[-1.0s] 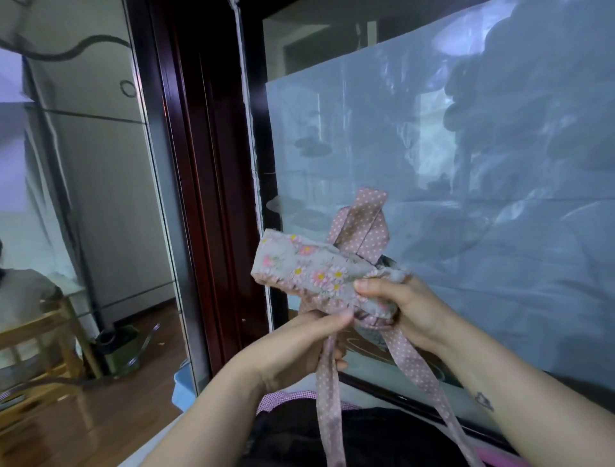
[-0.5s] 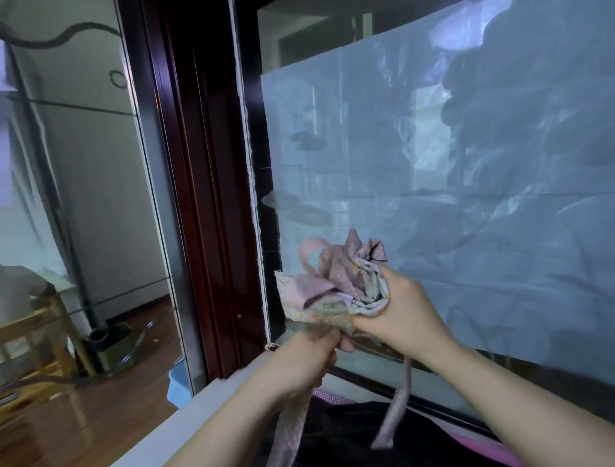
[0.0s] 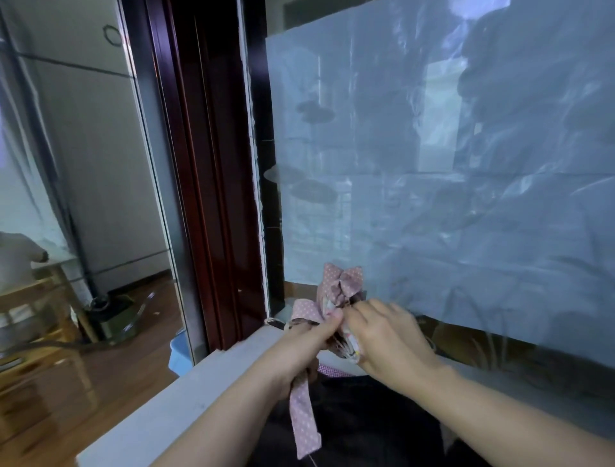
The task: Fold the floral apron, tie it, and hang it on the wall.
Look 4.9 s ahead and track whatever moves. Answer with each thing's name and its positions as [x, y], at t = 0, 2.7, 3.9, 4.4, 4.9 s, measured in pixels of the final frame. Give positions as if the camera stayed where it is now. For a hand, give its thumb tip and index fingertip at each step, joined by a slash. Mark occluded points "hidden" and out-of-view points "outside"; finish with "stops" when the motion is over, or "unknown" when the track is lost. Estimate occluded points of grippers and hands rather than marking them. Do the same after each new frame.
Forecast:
floral apron with pink dotted straps: [334, 310] [397, 400] [348, 312] [367, 327] [363, 325]
left hand: [341, 309]/[339, 337] [384, 384]/[383, 377] [349, 309]/[330, 299] [325, 283]/[330, 307] [305, 269]/[314, 271]
right hand: [362, 371]/[353, 330] [316, 307]/[328, 309] [352, 299]/[336, 300] [362, 324]/[358, 312] [356, 322]/[349, 303]

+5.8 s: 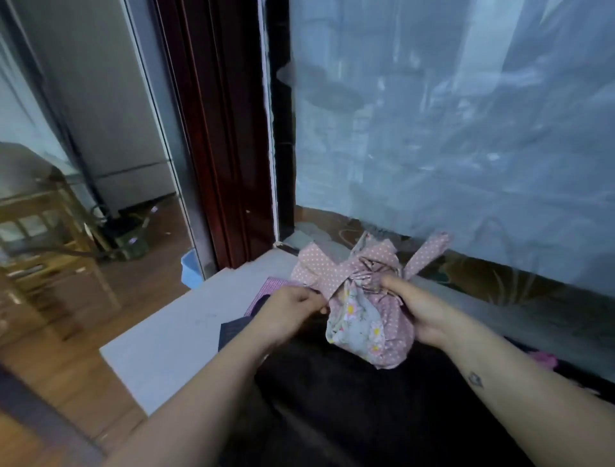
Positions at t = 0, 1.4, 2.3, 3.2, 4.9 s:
floral apron with pink dotted straps: [367, 303] [333, 404] [348, 399] [356, 402] [355, 406]
left hand: [327, 299]/[325, 320] [333, 414]/[334, 408] [361, 395]/[366, 411] [366, 393]/[360, 421] unknown
right hand: [367, 279]/[357, 285] [359, 368]/[348, 386] [346, 416]/[354, 420] [361, 376]/[357, 368] [365, 406]/[362, 402]

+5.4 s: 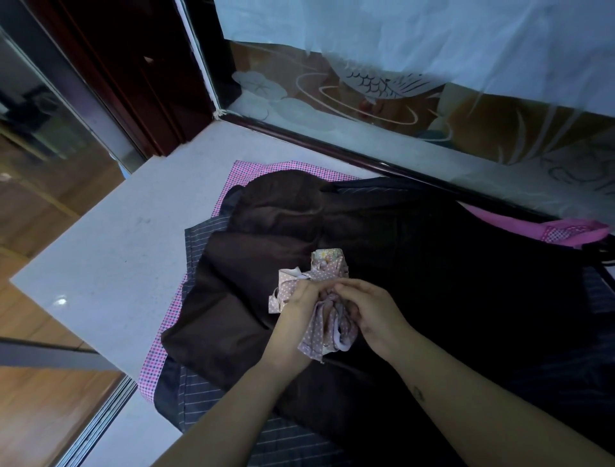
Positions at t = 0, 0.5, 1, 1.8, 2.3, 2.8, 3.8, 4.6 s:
floral apron with pink dotted straps: [325, 304] [330, 295] [329, 297] [331, 298] [334, 301] stops
right hand: [335, 288]/[329, 281] [348, 273]/[340, 274] [358, 282]/[355, 285] [336, 280]/[338, 278] [347, 292]/[348, 291] [349, 296]/[349, 301] [342, 298]/[345, 297] [343, 294]/[346, 296]

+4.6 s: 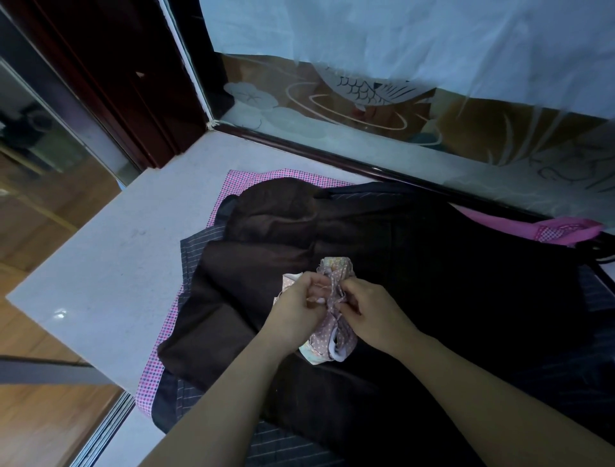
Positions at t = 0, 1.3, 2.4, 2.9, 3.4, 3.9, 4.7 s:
floral apron with pink dotted straps: [330, 311] [331, 312] [330, 311] [327, 307] [339, 253] [441, 149] hidden
left hand: [321, 307]/[332, 286] [328, 293]/[338, 293] [319, 292]/[329, 294] [296, 321]/[299, 299] [314, 217]/[325, 207] outside unknown
right hand: [338, 301]/[341, 303] [346, 309]/[350, 310] [360, 323]/[364, 328] [301, 321]/[341, 262] [324, 257]/[344, 208] [448, 150]/[498, 75] unknown

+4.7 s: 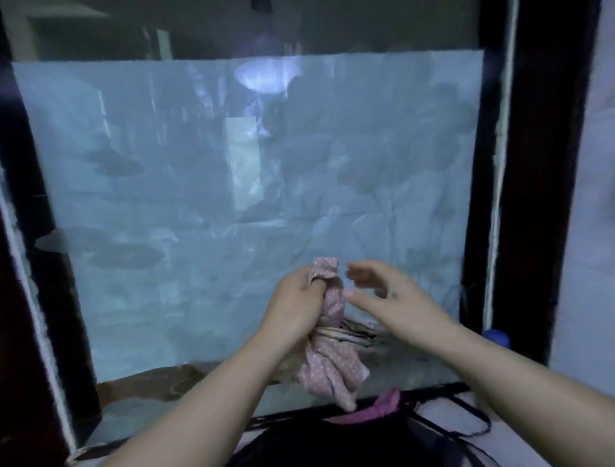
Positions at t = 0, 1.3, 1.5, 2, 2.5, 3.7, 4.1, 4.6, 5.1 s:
floral apron with pink dotted straps: [330, 342] outside outside outside outside hidden hidden hidden hidden
left hand: [320, 274]/[334, 288] outside outside outside outside unknown
right hand: [337, 294]/[338, 267] outside outside outside outside unknown

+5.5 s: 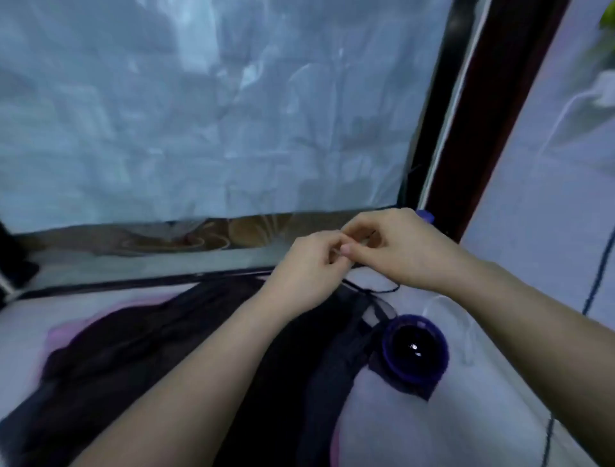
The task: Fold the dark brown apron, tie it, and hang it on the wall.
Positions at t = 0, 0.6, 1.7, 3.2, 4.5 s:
dark brown apron: [183, 366] [183, 366] outside [32, 349] [108, 373]
left hand: [347, 257]/[359, 261] outside/[165, 441] outside outside outside
right hand: [335, 247]/[335, 242] [268, 402]/[291, 387] [29, 155]/outside [138, 138]/[133, 141] [190, 203]/[198, 199]

